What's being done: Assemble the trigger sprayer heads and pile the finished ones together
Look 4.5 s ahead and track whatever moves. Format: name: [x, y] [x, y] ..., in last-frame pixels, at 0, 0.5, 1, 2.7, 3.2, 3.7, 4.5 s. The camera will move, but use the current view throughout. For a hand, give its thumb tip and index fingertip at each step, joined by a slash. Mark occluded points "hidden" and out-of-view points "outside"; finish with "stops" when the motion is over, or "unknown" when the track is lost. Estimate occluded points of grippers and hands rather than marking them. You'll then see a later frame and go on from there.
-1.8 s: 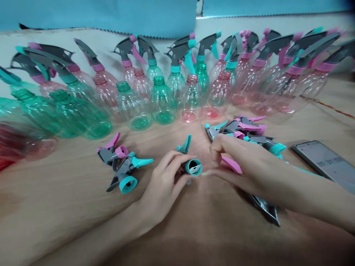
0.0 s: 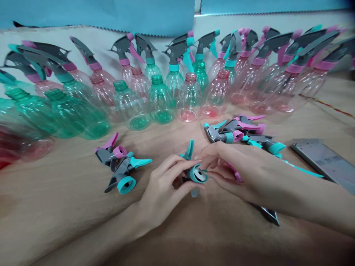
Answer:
grey and teal sprayer head: [193, 170] [193, 169] [193, 171] [196, 168] [196, 170] [198, 172] [171, 190]
left hand: [197, 181]/[201, 168] [196, 181]/[201, 168] [194, 182]/[202, 173] [201, 183]/[206, 167] [199, 184]/[199, 183] [202, 188]/[207, 185] [177, 220]/[184, 195]
right hand: [211, 177]/[202, 169] [211, 181]/[200, 157] [210, 182]/[199, 165] [210, 169]/[205, 166] [217, 172]/[203, 179] unknown

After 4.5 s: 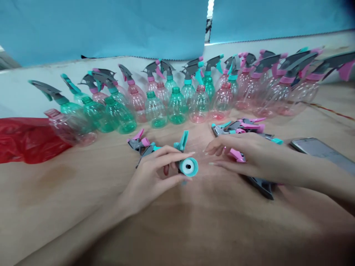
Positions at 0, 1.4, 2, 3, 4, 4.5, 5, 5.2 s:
grey and teal sprayer head: [185, 161] [164, 137] stops
grey and pink sprayer head: [262, 186] [277, 169] [209, 143] [196, 149] [200, 152] [202, 153] [201, 150] [195, 144]
white ring washer: hidden hidden [207, 148] [200, 154] [202, 158] [206, 159] [212, 154] [212, 135]
left hand: [190, 177]/[195, 159] [276, 183]/[263, 169] [209, 152]/[212, 142] [204, 159]/[203, 152] [198, 163]/[202, 158] [204, 165]/[206, 160] [204, 161]/[204, 153] [202, 154]/[197, 147]
right hand: [215, 164]/[210, 158] [288, 160]/[285, 160] [251, 157]/[246, 158] [211, 155]/[207, 163] [206, 157]/[208, 161] [209, 154]/[206, 161] [217, 145]/[216, 154] [219, 138]/[224, 143]

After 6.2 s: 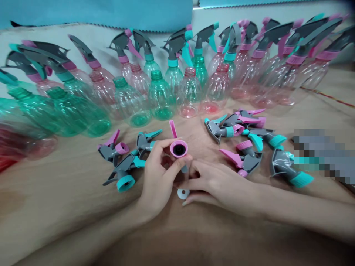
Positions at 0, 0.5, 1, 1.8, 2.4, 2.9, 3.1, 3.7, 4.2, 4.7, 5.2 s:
grey and pink sprayer head: [177, 148] [179, 149] [189, 157] [197, 164] [197, 165] [196, 168] [196, 166] [196, 168] [190, 169] [192, 185] [131, 169]
white ring washer: [183, 193] [189, 204] [212, 153] [200, 167] [200, 168] [199, 171] [198, 168] [196, 170] [195, 172] [195, 184] [163, 176]
left hand: [186, 156]/[180, 146] [188, 157]/[181, 147] [196, 167]/[194, 156] [202, 177]/[204, 165] [196, 174]/[201, 167] [194, 175]/[198, 172] [194, 174]/[201, 169] [196, 175]/[204, 165] [194, 173]/[191, 177] [200, 196]/[200, 184] [123, 202]/[140, 184]
right hand: [185, 205]/[179, 196] [189, 208]/[191, 206] [208, 150]/[207, 159] [204, 160]/[209, 150] [208, 172]/[196, 165] [211, 174]/[191, 176] [207, 169]/[189, 172] [207, 166]/[208, 174] [206, 177]/[198, 181] [206, 198]/[192, 195] [220, 201]/[213, 183]

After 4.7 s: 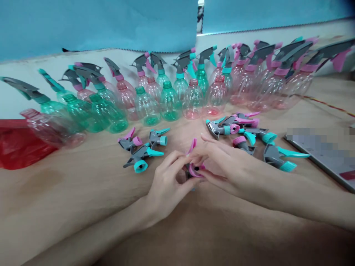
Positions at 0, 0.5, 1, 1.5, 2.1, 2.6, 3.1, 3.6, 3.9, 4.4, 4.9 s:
grey and pink sprayer head: [193, 166] [147, 151] [146, 146] stops
white ring washer: [196, 168] [171, 161] [146, 154] [146, 154] [146, 154] hidden hidden hidden hidden hidden hidden
grey and pink sprayer head: [243, 145] [243, 145] [243, 145] [242, 150] [219, 154] [215, 159] [200, 163] [185, 156] [184, 157] [186, 161] [186, 157]
left hand: [199, 173]/[199, 163] [142, 170]/[155, 156] [180, 170]/[189, 164] [250, 150]/[230, 146] [227, 153]/[220, 151] [214, 167]/[215, 154] [202, 168]/[202, 156] [190, 157]/[188, 149] [186, 160]/[181, 152] [190, 161]/[184, 155] [187, 156]/[188, 148]
right hand: [203, 169]/[192, 167] [210, 161]/[206, 151] [253, 152]/[249, 142] [244, 136]/[242, 136] [226, 150]/[225, 144] [209, 169]/[206, 151] [200, 160]/[203, 150] [204, 146]/[203, 148] [198, 179]/[186, 155] [196, 179]/[191, 171] [195, 175]/[188, 162]

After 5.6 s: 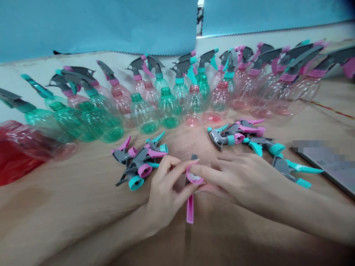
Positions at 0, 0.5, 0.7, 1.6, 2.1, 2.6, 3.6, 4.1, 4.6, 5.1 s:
grey and pink sprayer head: [192, 179] [195, 186] [195, 184] [198, 189] [196, 186] [196, 186] [196, 183] stops
left hand: [199, 179]/[199, 163] [200, 184]/[201, 173] [202, 183]/[202, 170] [208, 189]/[209, 175] [203, 186]/[203, 174] [201, 186]/[202, 181] [207, 188]/[203, 175] [204, 186]/[204, 172] [205, 186]/[204, 174] [200, 184]/[203, 173]
right hand: [204, 181]/[196, 174] [208, 186]/[196, 189] [206, 186]/[199, 191] [218, 183]/[213, 194] [214, 188]/[226, 191] [210, 194]/[215, 188] [204, 186]/[201, 187] [213, 166]/[202, 155] [217, 182]/[193, 156] [210, 173]/[191, 153]

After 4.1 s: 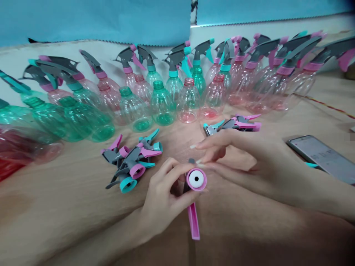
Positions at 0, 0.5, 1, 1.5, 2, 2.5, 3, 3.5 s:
grey and pink sprayer head: [194, 183] [194, 186] [193, 185] [195, 192] [180, 169] [163, 165] stops
grey and teal sprayer head: [283, 172] [283, 172] [283, 172] [283, 172] [283, 172] [283, 172] [293, 175] [273, 178]
grey and teal sprayer head: [213, 129] [213, 129] [213, 129] [213, 129] [213, 129] [213, 129] [226, 136] [224, 135]
left hand: [199, 186]/[199, 172] [200, 187]/[200, 174] [196, 184]/[199, 173] [198, 188]/[202, 180] [183, 176]/[180, 161] [126, 142]/[124, 127] [223, 150]/[225, 141] [223, 143]/[226, 132]
right hand: [209, 167]/[197, 155] [214, 183]/[187, 156] [206, 174]/[185, 153] [206, 184]/[190, 175] [215, 183]/[208, 166] [247, 157]/[240, 139] [283, 186]/[273, 164] [269, 223]/[256, 189]

